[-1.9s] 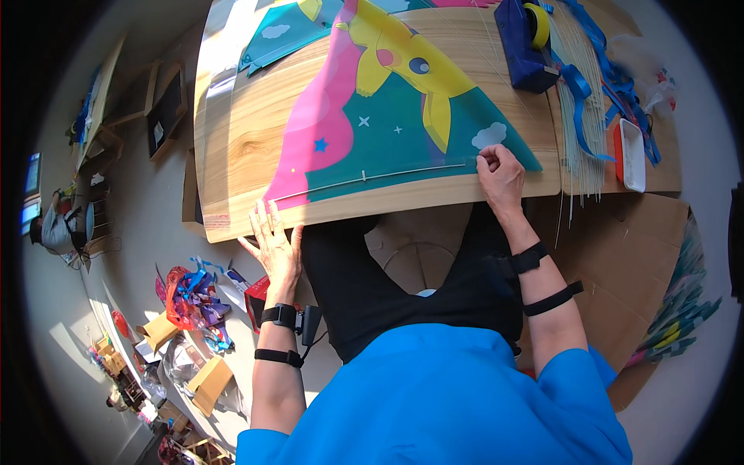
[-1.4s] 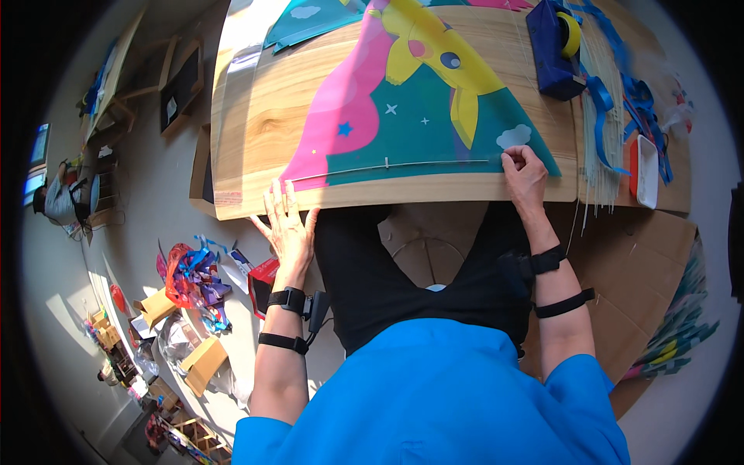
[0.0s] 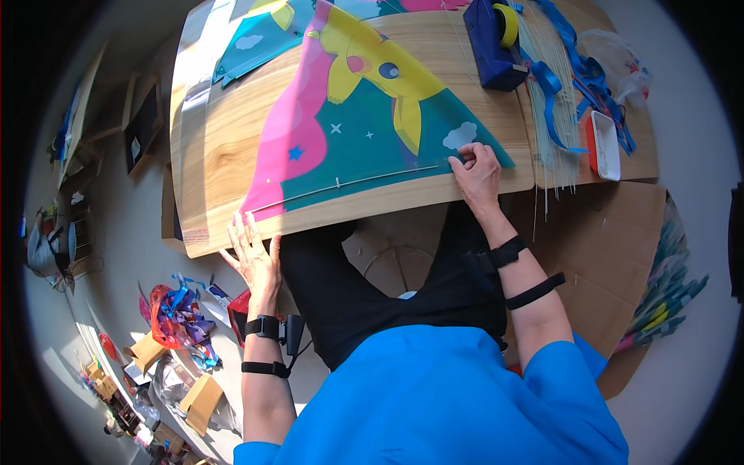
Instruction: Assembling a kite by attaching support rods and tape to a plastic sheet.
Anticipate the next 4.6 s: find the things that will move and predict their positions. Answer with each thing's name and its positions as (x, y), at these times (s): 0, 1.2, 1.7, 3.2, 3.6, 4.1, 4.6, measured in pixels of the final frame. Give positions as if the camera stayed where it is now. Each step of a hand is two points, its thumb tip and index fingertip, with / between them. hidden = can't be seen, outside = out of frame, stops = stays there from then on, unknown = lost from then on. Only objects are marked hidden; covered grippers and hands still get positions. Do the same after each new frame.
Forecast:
right hand: (455, 160)/(461, 155) (365, 213)/(367, 165) (436, 192)/(464, 151) (531, 72)/(527, 80) (496, 62)/(497, 70) (515, 76)/(511, 81) (527, 114)/(514, 111)

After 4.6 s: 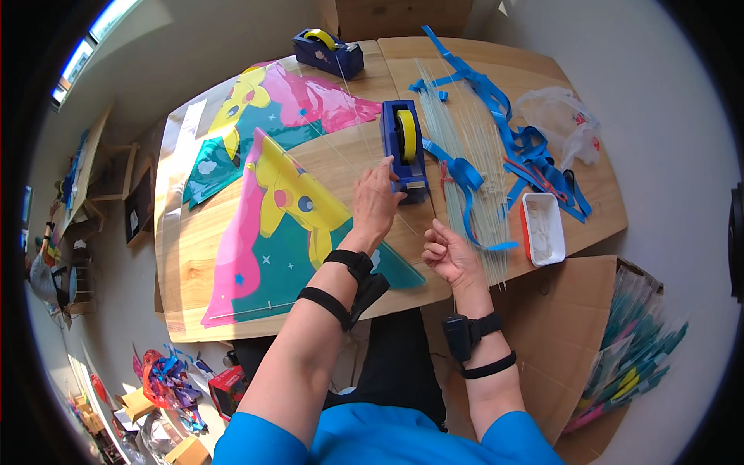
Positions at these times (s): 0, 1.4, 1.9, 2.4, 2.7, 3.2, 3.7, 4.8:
piece of clear tape: hidden (416, 190) (415, 196) (407, 227) (308, 295) (283, 298) stops
left hand: (399, 197)/(392, 158) (397, 196)/(390, 161) (398, 197)/(391, 161) (349, 265)/(346, 238) (293, 347)/(279, 327) (290, 332)/(274, 314) (284, 333)/(277, 314) (281, 333)/(277, 307)
right hand: (437, 224)/(427, 221) (422, 192)/(423, 198) (416, 195)/(419, 199) (414, 233)/(406, 232) (310, 296)/(312, 296) (284, 300)/(287, 300) stops

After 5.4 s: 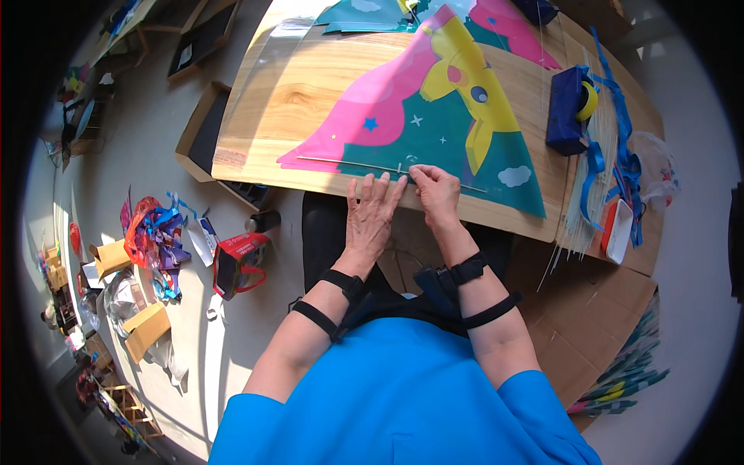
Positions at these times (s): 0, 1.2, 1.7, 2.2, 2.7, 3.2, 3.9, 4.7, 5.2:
piece of clear tape: hidden hidden hidden hidden hidden (573, 147) (567, 157) (556, 158) (514, 157)
right hand: (412, 168)/(412, 168) (586, 150)/(588, 152) (570, 126)/(568, 137) (558, 149)/(550, 155) (570, 140)/(562, 145) (563, 144)/(559, 144) (557, 155)/(555, 152) (552, 154)/(554, 158) (511, 157)/(504, 156)

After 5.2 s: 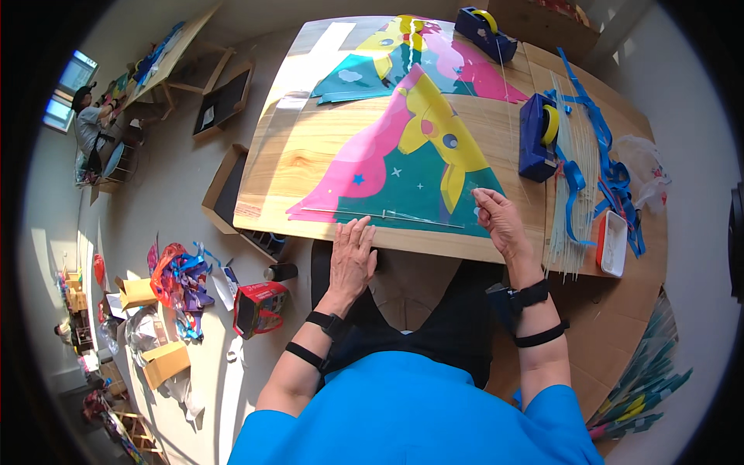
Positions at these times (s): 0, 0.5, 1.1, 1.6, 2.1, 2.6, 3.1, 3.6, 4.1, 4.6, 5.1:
pink, teal and yellow kite sheet: (412, 165) (412, 165) (412, 165) (412, 165) (412, 165) (412, 165) (412, 165) (412, 165) (404, 164) (396, 73) (440, 172)
piece of clear tape: (472, 189) (374, 210) (380, 214) (380, 213) (378, 213) (378, 213) (378, 213) hidden hidden hidden hidden
left hand: (372, 255)/(373, 226) (368, 255)/(370, 226) (360, 251)/(369, 225) (364, 248)/(376, 222) (365, 248)/(378, 221) (367, 251)/(378, 221) (364, 251)/(380, 223) (366, 248)/(378, 216) (374, 246)/(368, 206) (427, 172)/(431, 164) (408, 222)/(418, 231)
right hand: (476, 191)/(471, 192) (382, 210)/(382, 212) (386, 213)/(387, 216) (386, 212)/(389, 214) (404, 193)/(412, 188) (385, 211)/(398, 207) (395, 201)/(401, 202) (455, 236)/(473, 216) (490, 220)/(492, 218) (685, 241)/(625, 137) (469, 250)/(477, 221)

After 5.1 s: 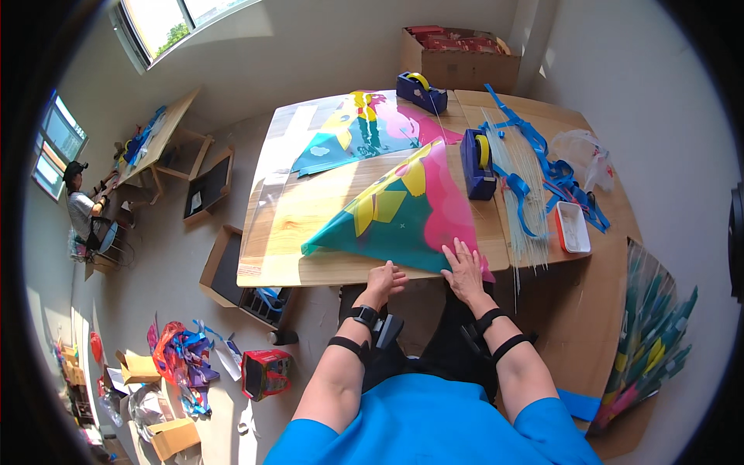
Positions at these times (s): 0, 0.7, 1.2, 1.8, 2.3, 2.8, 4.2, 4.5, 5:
pink, teal and yellow kite sheet: (407, 215) (402, 222) (404, 233) (386, 203) (384, 215) (382, 222) stops
thin white support rod: (441, 124) (441, 124) (441, 124) (441, 124) (441, 124) (441, 124) (441, 124) (443, 135) (394, 251)
left hand: (389, 260)/(399, 269) (349, 263)/(352, 251) (356, 281)/(359, 270) (335, 250)/(337, 247) (342, 273)/(345, 265) (356, 296)/(346, 268) (376, 309)/(374, 279) (380, 312)/(376, 279) (373, 294)/(370, 276)
right hand: (445, 273)/(446, 246) (493, 249)/(499, 246) (493, 255)/(497, 259) (461, 207)/(467, 206) (481, 251)/(487, 246) (420, 288)/(420, 254) (450, 171)/(451, 167) (455, 170)/(453, 174) (464, 259)/(464, 257)

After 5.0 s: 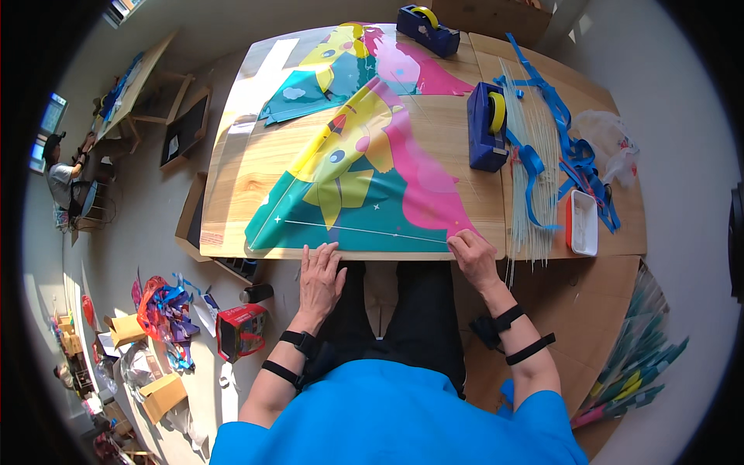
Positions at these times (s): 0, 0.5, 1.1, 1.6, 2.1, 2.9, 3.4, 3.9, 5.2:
thin white support rod: (369, 231) (387, 242) (395, 242) (391, 242) (392, 242) (404, 242) stops
left hand: (344, 272)/(341, 252) (400, 246)/(404, 231) (393, 251)/(397, 227) (394, 247)/(396, 231) (394, 245)/(392, 233) (394, 244)/(393, 233) (394, 244)/(393, 233) (394, 244)/(394, 233) (396, 250)/(393, 227)
right hand: (454, 243)/(454, 240) (458, 245)/(458, 243) (423, 246)/(426, 238) (412, 241)/(414, 238) (411, 239)/(413, 238) (423, 239)/(425, 238) (425, 240)/(425, 239) (426, 240)/(427, 238) (431, 244)/(431, 239)

